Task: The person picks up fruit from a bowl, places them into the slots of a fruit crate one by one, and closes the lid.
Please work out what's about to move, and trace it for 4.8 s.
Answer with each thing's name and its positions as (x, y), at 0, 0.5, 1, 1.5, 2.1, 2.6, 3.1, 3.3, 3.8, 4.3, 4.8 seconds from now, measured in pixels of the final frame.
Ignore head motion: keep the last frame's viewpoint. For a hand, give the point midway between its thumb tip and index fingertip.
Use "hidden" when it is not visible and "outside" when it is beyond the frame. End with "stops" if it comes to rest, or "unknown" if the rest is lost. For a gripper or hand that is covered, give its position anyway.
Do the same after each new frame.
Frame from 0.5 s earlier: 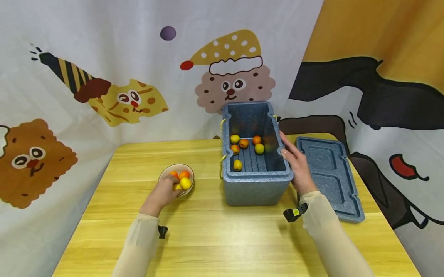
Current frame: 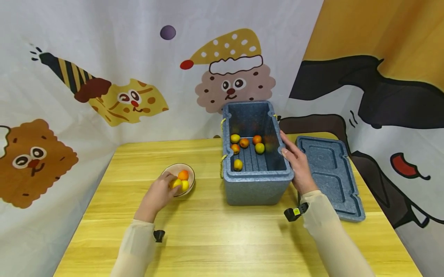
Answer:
yellow lemon: (178, 184) (179, 177) (185, 158) (195, 140) (211, 116) (220, 102) (238, 98) (243, 100) (249, 101) (252, 103) (256, 125)
left hand: (179, 184) (181, 178) (189, 159) (199, 140) (214, 117) (225, 101) (243, 98) (248, 99) (255, 101) (257, 102) (253, 98)

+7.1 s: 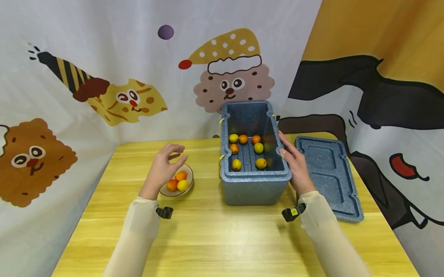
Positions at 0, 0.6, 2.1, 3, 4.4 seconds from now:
small orange: (181, 176) (181, 176) (181, 175) (181, 174) (183, 149)
left hand: (187, 154) (179, 173) (181, 176) (181, 175) (183, 153)

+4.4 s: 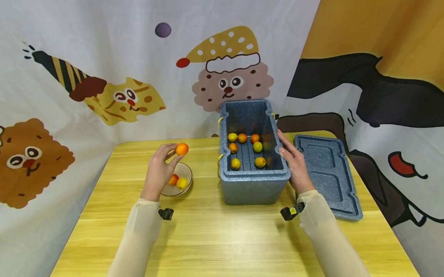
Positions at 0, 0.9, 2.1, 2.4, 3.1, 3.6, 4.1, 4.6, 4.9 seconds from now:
small orange: (182, 148) (203, 124) (239, 105) (244, 106) (246, 109) (244, 159) stops
left hand: (181, 152) (203, 127) (240, 106) (246, 107) (247, 109) (241, 108) (239, 109) (226, 116) (217, 121)

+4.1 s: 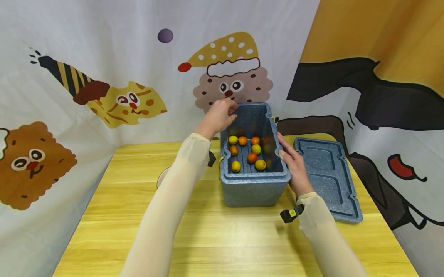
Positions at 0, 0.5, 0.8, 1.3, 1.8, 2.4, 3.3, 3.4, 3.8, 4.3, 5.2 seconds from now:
yellow lemon: (182, 185) (182, 185) (182, 185) (182, 185) (182, 185) (182, 185) (181, 185) (181, 186) (181, 184) (182, 183) (176, 171)
left hand: (239, 112) (227, 119) (218, 124) (205, 146) (194, 167) (187, 182) (185, 186) (185, 186) (185, 186) (185, 185) (179, 172)

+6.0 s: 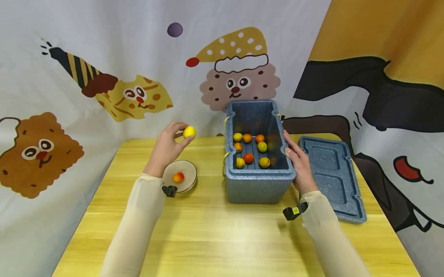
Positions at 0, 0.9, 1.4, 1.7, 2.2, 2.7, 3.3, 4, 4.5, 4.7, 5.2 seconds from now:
yellow lemon: (189, 132) (223, 106) (236, 104) (245, 102) (254, 105) (256, 107) (254, 139) stops
left hand: (192, 133) (226, 108) (239, 104) (247, 103) (255, 107) (256, 111) (250, 103) (246, 109) (236, 116) (232, 119) (214, 135)

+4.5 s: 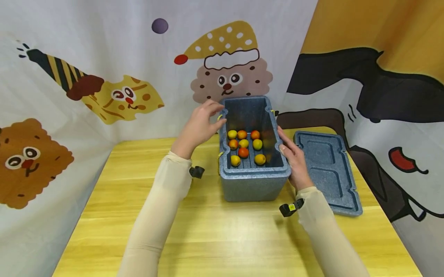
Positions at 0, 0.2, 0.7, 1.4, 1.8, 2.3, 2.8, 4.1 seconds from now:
left hand: (227, 115) (224, 118) (206, 135) (198, 154) (189, 163) (182, 171) (178, 176) (177, 181)

